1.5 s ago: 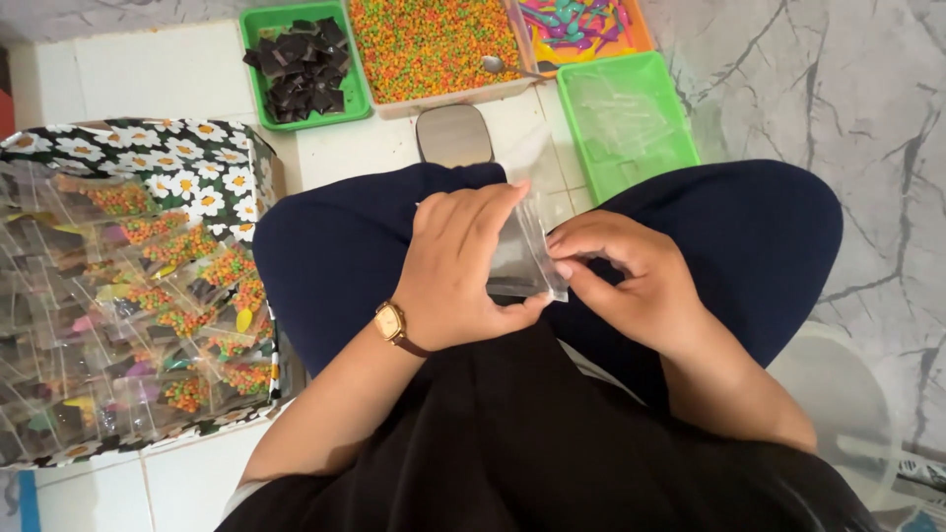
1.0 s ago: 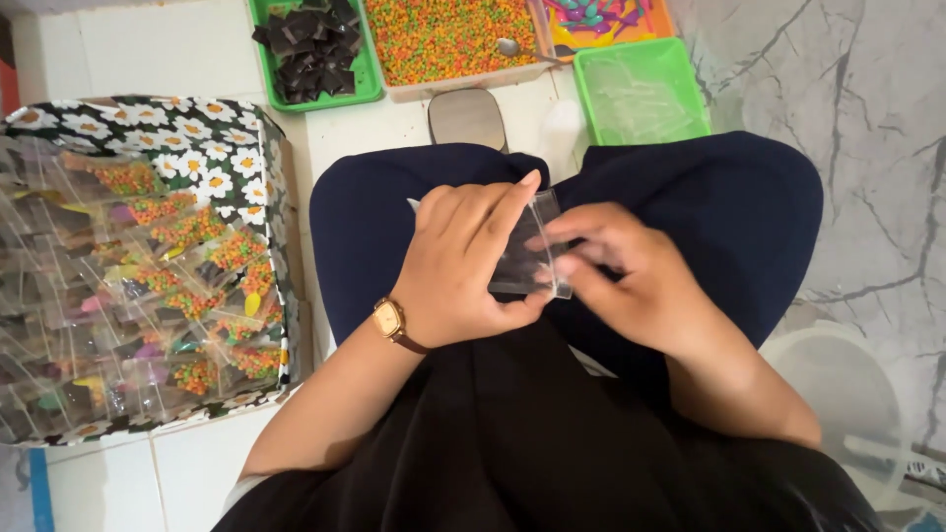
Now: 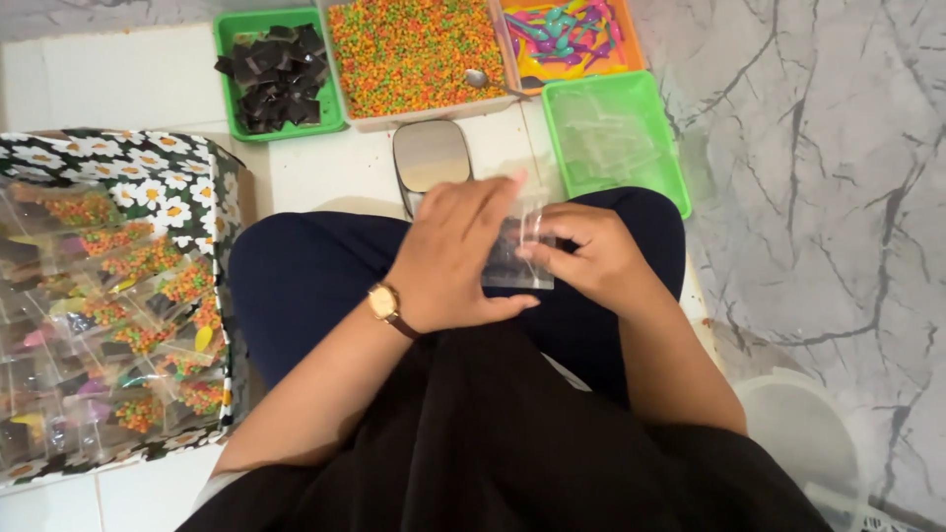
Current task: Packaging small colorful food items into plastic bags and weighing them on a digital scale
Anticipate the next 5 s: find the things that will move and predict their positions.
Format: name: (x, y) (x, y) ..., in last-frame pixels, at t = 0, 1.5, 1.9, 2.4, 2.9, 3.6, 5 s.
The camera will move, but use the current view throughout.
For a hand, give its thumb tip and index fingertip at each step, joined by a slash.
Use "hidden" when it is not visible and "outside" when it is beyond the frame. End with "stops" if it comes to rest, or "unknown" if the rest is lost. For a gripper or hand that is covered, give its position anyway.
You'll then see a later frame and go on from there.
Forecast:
clear zip bag: (514, 248) (465, 173) (479, 171) (481, 149) (420, 106) (419, 100) (432, 73)
left hand: (526, 292)/(521, 178) (464, 184)/(394, 96) (501, 197)/(483, 103) (501, 174)/(490, 101) (445, 138)/(397, 64) (441, 132)/(397, 60) (446, 93)/(422, 36)
right hand: (525, 251)/(519, 236) (508, 157)/(499, 158) (497, 166)/(487, 157) (494, 157)/(487, 143) (535, 90)/(525, 88) (536, 64)/(535, 52) (433, 74)/(441, 78)

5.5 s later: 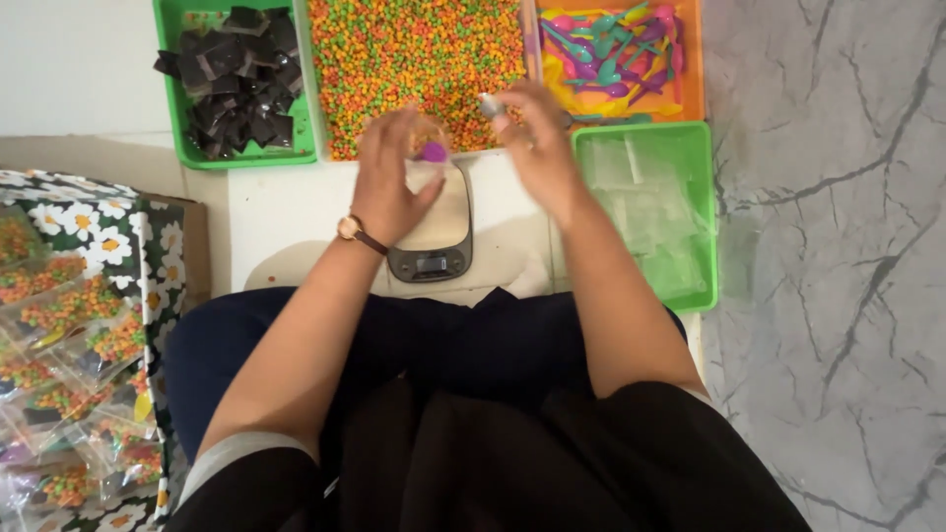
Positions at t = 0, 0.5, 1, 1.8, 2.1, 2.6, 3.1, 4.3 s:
clear zip bag: (426, 148) (385, 120) (414, 126) (423, 118) (431, 117) (420, 109) (447, 125) (406, 118)
metal scooping spoon: (503, 114) (521, 114) (548, 102) (497, 105) (489, 91) (507, 90) (509, 126) (511, 132)
small purple plastic spoon: (435, 151) (398, 124) (410, 133) (416, 115) (420, 108) (410, 102) (444, 117) (414, 123)
left hand: (441, 173)/(414, 109) (411, 141)/(369, 89) (440, 149)/(392, 92) (448, 147)/(382, 84) (452, 138)/(411, 73) (441, 132)/(405, 76) (458, 155)/(452, 98) (431, 145)/(382, 91)
right hand: (494, 132)/(493, 109) (547, 133)/(553, 134) (563, 111)/(558, 101) (552, 108)/(536, 102) (541, 95)/(527, 84) (522, 113)/(519, 94) (504, 128)/(511, 114) (535, 145)/(536, 135)

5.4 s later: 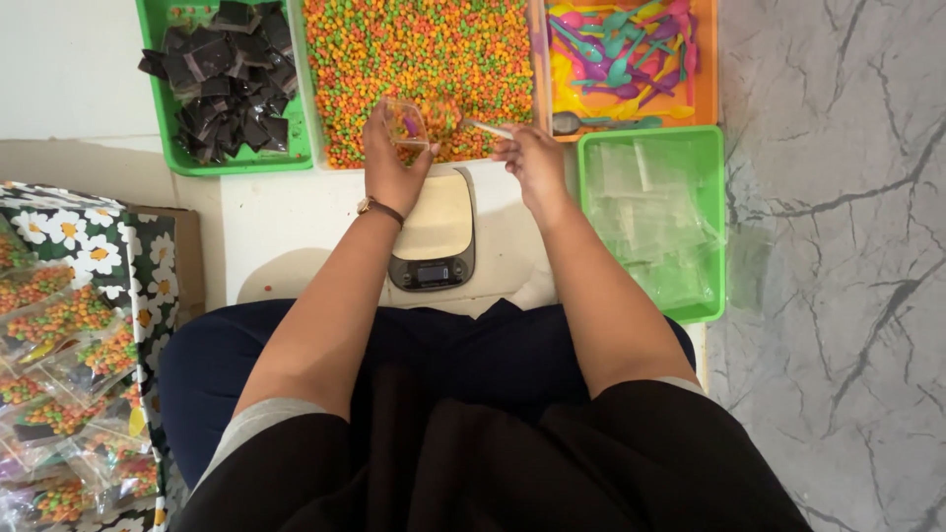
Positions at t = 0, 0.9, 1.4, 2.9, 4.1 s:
metal scooping spoon: (476, 126) (536, 112) (492, 143) (482, 129) (489, 88)
left hand: (432, 148)/(382, 98) (433, 145)/(392, 91) (437, 147)/(389, 93) (435, 153)/(405, 96) (438, 150)/(402, 87)
right hand: (519, 132)/(505, 125) (550, 111)/(546, 105) (524, 137)/(513, 134) (504, 137)/(490, 130) (536, 101)/(520, 93)

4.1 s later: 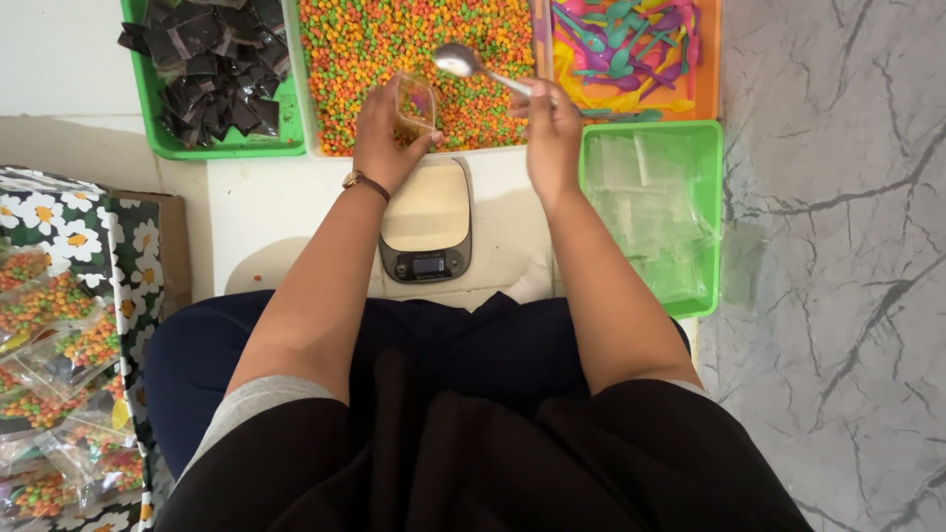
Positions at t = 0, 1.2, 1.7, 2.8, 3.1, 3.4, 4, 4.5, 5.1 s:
clear zip bag: (415, 106) (416, 108) (418, 106) (445, 160) (445, 205) (447, 238) (430, 207) stops
metal scooping spoon: (491, 75) (477, 89) (492, 86) hidden hidden (493, 120) stops
small purple plastic spoon: (417, 103) (418, 102) hidden (455, 156) (451, 209) (452, 246) hidden hidden hidden
left hand: (437, 138)/(400, 73) (436, 140)/(406, 79) (434, 137)/(403, 81) (451, 199)/(432, 146) (480, 257)/(422, 164) (471, 296)/(422, 212) (321, 235)/(298, 211) (327, 219)/(315, 205) (332, 219)/(321, 206)
right hand: (538, 90)/(522, 82) (537, 100)/(520, 91) (518, 107)/(510, 90) (462, 171)/(462, 161) (468, 221)/(465, 214) (470, 246)/(470, 238) (475, 199)/(475, 195) (487, 178)/(485, 184) (484, 180)/(498, 180)

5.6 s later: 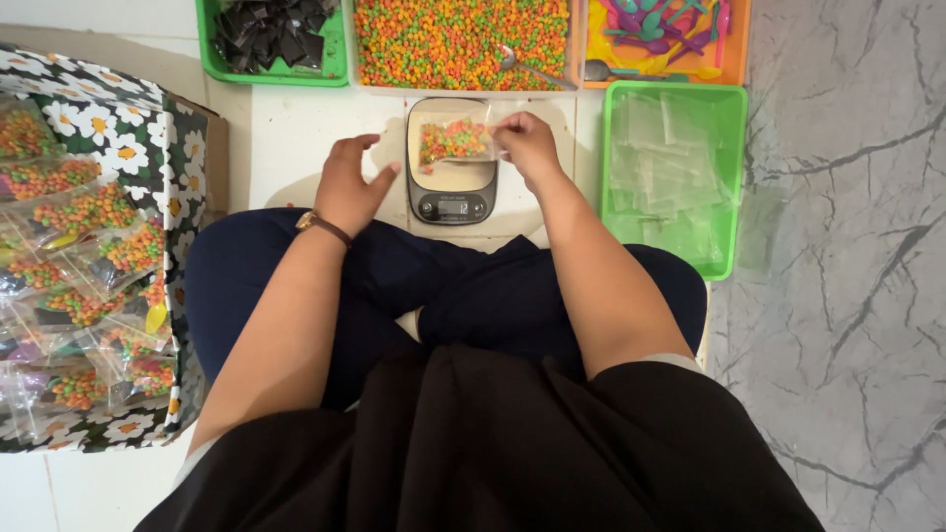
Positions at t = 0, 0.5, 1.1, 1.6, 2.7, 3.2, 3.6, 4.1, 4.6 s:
clear zip bag: (458, 140) (489, 71) (501, 61) (454, 42) (469, 87) (375, 124) (361, 118) (333, 110) (345, 114)
left hand: (395, 165)/(376, 141) (437, 101)/(439, 89) (493, 92)/(505, 25) (454, 66)/(436, 21) (493, 120)/(467, 41) (416, 149)/(369, 100) (387, 110)/(344, 93) (353, 91)/(313, 80) (368, 103)/(329, 93)
right hand: (495, 134)/(497, 128) (533, 80)/(536, 80) (529, 60)/(529, 49) (539, 57)/(536, 43) (469, 100)/(473, 82) (467, 113)/(458, 88) (387, 86)/(374, 58) (321, 41)/(289, 10) (324, 19)/outside

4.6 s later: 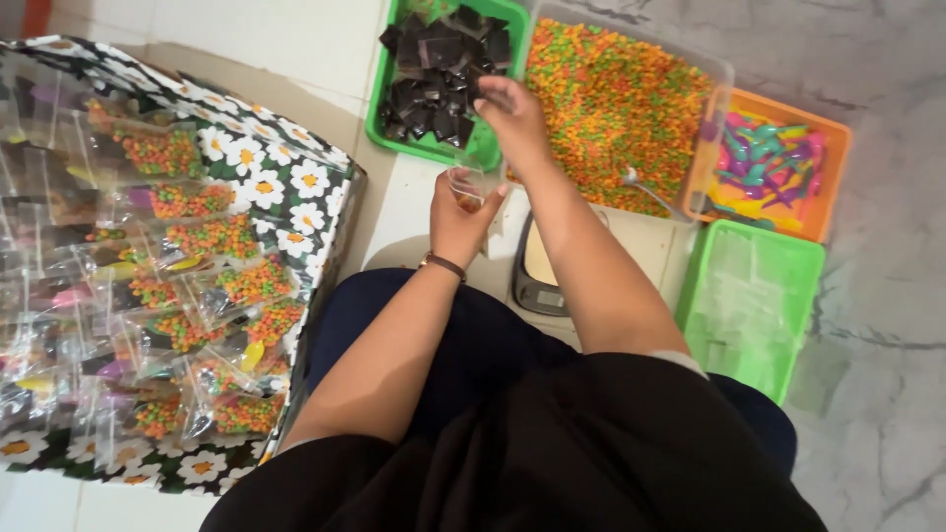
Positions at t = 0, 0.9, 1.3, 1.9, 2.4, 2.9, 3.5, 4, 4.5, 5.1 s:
clear zip bag: (470, 192) (570, 353) (586, 410) (613, 530) outside outside (582, 530) (608, 497) (607, 519) (612, 520)
small purple plastic spoon: hidden hidden hidden hidden hidden outside (610, 515) (618, 493) (616, 516) (623, 518)
dark chocolate packet: (498, 98) (606, 342) (641, 443) outside outside outside (590, 508) (596, 474) (596, 494) (601, 497)
left hand: (503, 193)/(468, 174) (592, 389)/(578, 323) (603, 452)/(608, 377) outside/(633, 462) outside outside outside/(641, 473) (626, 493)/(624, 475) (632, 504)/(629, 493) (640, 514)/(637, 501)
right hand: (480, 111)/(481, 85) (606, 372)/(615, 337) (648, 461)/(645, 458) outside outside outside (632, 530)/(642, 523) (650, 494)/(657, 487) (656, 515)/(660, 506) (654, 511)/(661, 504)

